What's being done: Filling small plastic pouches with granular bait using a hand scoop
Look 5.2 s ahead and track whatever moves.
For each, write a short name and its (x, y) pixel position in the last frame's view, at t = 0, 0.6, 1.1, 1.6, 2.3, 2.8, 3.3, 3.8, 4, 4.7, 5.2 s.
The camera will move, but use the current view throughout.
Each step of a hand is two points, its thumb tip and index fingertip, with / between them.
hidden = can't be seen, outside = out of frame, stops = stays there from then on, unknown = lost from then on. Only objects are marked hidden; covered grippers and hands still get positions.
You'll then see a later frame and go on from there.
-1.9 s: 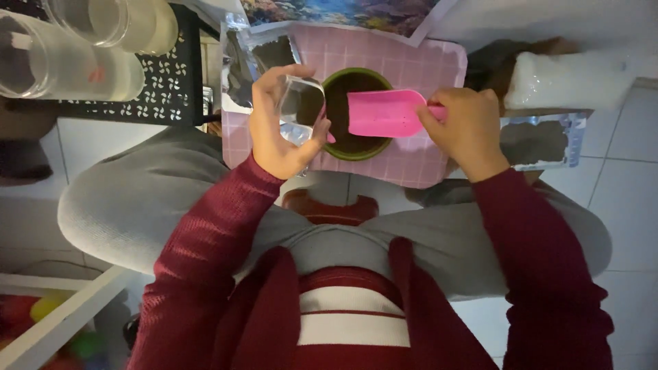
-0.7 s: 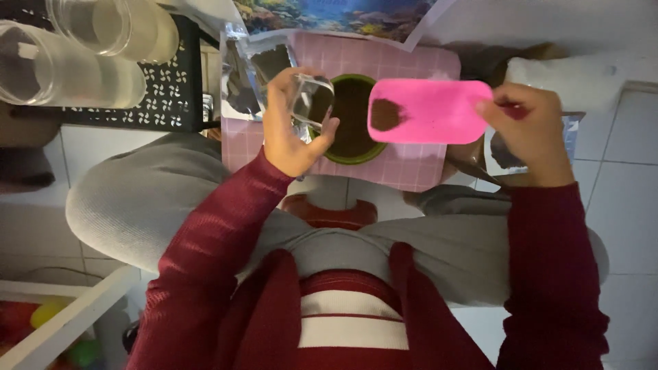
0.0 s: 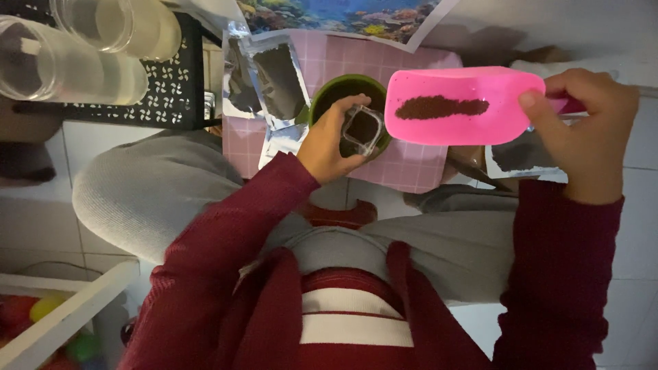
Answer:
pink plastic scoop: (466, 106) (451, 111) (448, 115) (440, 125) (390, 117) (369, 113) (353, 114) (353, 114) (353, 114) (388, 134) (395, 132)
clear and silver zip pouch of bait: (362, 129) (361, 130) (362, 132) (359, 140) (351, 145) (344, 145) (329, 133) (319, 120) (332, 125) (357, 135) (328, 124)
left hand: (369, 155)/(360, 99) (372, 152)/(365, 98) (365, 151)/(362, 95) (370, 153)/(367, 100) (370, 164)/(349, 119) (357, 169)/(343, 116) (345, 152)/(318, 107) (335, 137)/(307, 91) (346, 142)/(321, 95) (367, 153)/(355, 102) (351, 139)/(320, 94)
right hand: (523, 99)/(536, 99) (505, 97)/(521, 103) (484, 107)/(511, 114) (479, 119)/(500, 125) (423, 119)/(434, 115) (397, 112)/(416, 114) (342, 58)/(342, 61) (338, 54)/(330, 49) (370, 48)/(371, 49) (391, 134)/(411, 127) (419, 124)/(434, 126)

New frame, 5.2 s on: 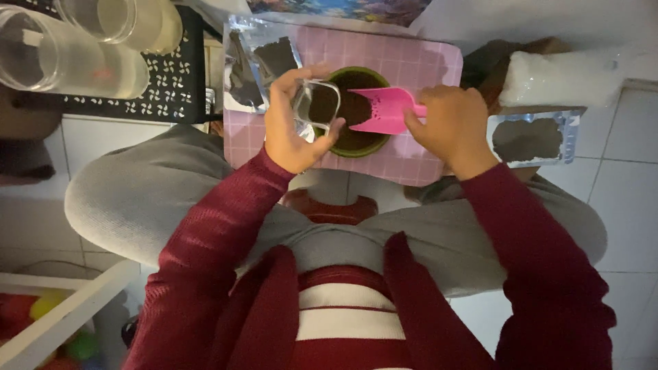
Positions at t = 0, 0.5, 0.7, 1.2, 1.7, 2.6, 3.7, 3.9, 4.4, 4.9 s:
pink plastic scoop: (385, 110) (399, 106) (408, 106) (444, 96) (458, 85) (428, 98) (370, 120) (396, 118) stops
clear and silver zip pouch of bait: (318, 106) (317, 102) (310, 99) (319, 93) (357, 109) (355, 120) (333, 90) (346, 93) (374, 89) (378, 100)
left hand: (342, 122)/(309, 74) (340, 120)/(307, 70) (334, 113)/(301, 66) (341, 110)/(313, 61) (369, 132)/(360, 78) (368, 132)/(359, 75) (366, 106)/(321, 54) (384, 120)/(338, 65) (368, 133)/(356, 111) (366, 134)/(360, 117)
right hand: (411, 108)/(427, 110) (435, 108)/(448, 114) (449, 111)/(465, 117) (485, 100)/(504, 114) (514, 79)/(532, 94) (474, 119)/(492, 111) (371, 130)/(388, 90) (339, 155)/(355, 96) (360, 131)/(366, 117) (370, 120)/(387, 95)

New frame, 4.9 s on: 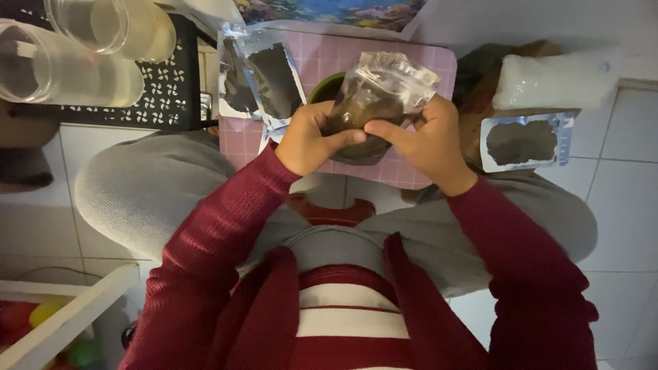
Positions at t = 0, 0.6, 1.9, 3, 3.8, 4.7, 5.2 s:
clear and silver zip pouch of bait: (376, 106) (371, 99) (378, 96) (382, 110) (381, 103) (373, 96) (405, 80)
left hand: (365, 139)/(359, 123) (347, 104)/(354, 94) (383, 131)/(370, 96) (364, 115)/(367, 111) (339, 104)/(353, 113) (329, 98)/(345, 107) (366, 140)/(370, 121)
right hand: (368, 126)/(384, 100) (389, 100)/(405, 123) (382, 126)/(389, 109) (415, 91)/(407, 105) (393, 111)/(404, 107) (407, 111)/(402, 84) (442, 87)/(446, 98)

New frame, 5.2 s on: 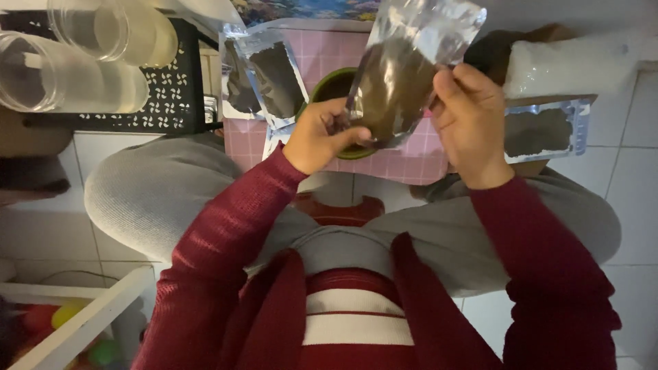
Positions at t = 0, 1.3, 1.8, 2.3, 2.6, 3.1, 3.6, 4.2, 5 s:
clear and silver zip pouch of bait: (403, 74) (406, 69) (390, 94) (374, 108) (372, 111) (365, 118) (363, 133) (367, 141) (368, 141)
left hand: (365, 137)/(370, 118) (358, 103)/(355, 98) (367, 117)/(364, 96) (376, 132)/(369, 115) (367, 115)/(370, 100) (334, 105)/(347, 109) (369, 120)/(360, 112) (372, 127)/(367, 120) (356, 120)/(363, 118)
right hand: (441, 80)/(446, 92) (438, 88)/(430, 84) (415, 98)/(416, 109) (415, 92)/(414, 104) (412, 99)/(413, 110) (399, 104)/(394, 92) (387, 108)/(392, 113) (381, 116)/(385, 120) (389, 114)/(412, 127)

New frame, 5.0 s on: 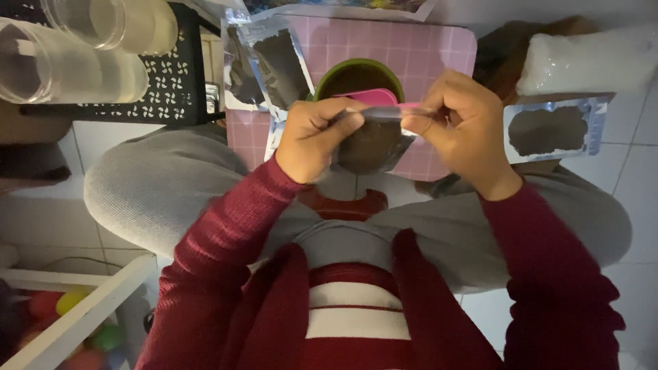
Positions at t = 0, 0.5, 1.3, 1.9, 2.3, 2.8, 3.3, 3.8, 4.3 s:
clear and silver zip pouch of bait: (373, 139) (354, 127) (379, 132) (387, 94) (393, 104) (394, 99) (380, 110) (366, 136) (368, 126)
left hand: (361, 117)/(368, 115) (330, 87)/(331, 84) (359, 119)/(362, 114) (378, 132)/(354, 139) (381, 139)/(361, 141) (377, 140)/(368, 128) (374, 135)/(362, 122) (378, 129)/(368, 127) (368, 136)/(362, 120)
right hand: (396, 110)/(419, 124) (372, 150)/(373, 148) (417, 97)/(414, 110) (381, 132)/(391, 108) (390, 114)/(408, 95) (421, 84)/(428, 94) (379, 140)/(390, 124) (404, 103)/(395, 115) (447, 89)/(428, 57)

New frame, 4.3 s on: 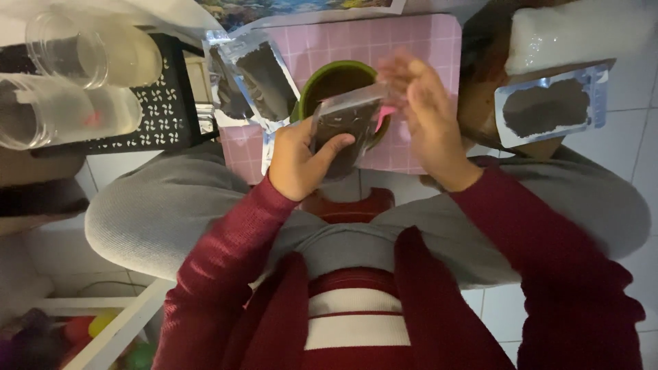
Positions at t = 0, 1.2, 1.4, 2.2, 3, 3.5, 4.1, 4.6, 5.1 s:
clear and silver zip pouch of bait: (344, 131) (337, 125) (340, 131) (336, 100) (360, 119) (361, 116) (338, 97) (339, 92) (210, 42)
left hand: (345, 141)/(338, 125) (337, 128)/(331, 112) (345, 128)/(336, 116) (335, 121)/(327, 101) (355, 142)/(346, 120) (358, 137)/(347, 109) (331, 120)/(323, 99) (320, 117)/(322, 111) (216, 80)/(206, 66)
right hand: (413, 87)/(394, 53) (385, 127)/(384, 62) (367, 146)/(361, 123) (342, 141)/(348, 133) (362, 122)/(379, 105) (372, 108)/(385, 101) (355, 142)/(364, 110) (373, 125)/(372, 111) (402, 88)/(398, 54)

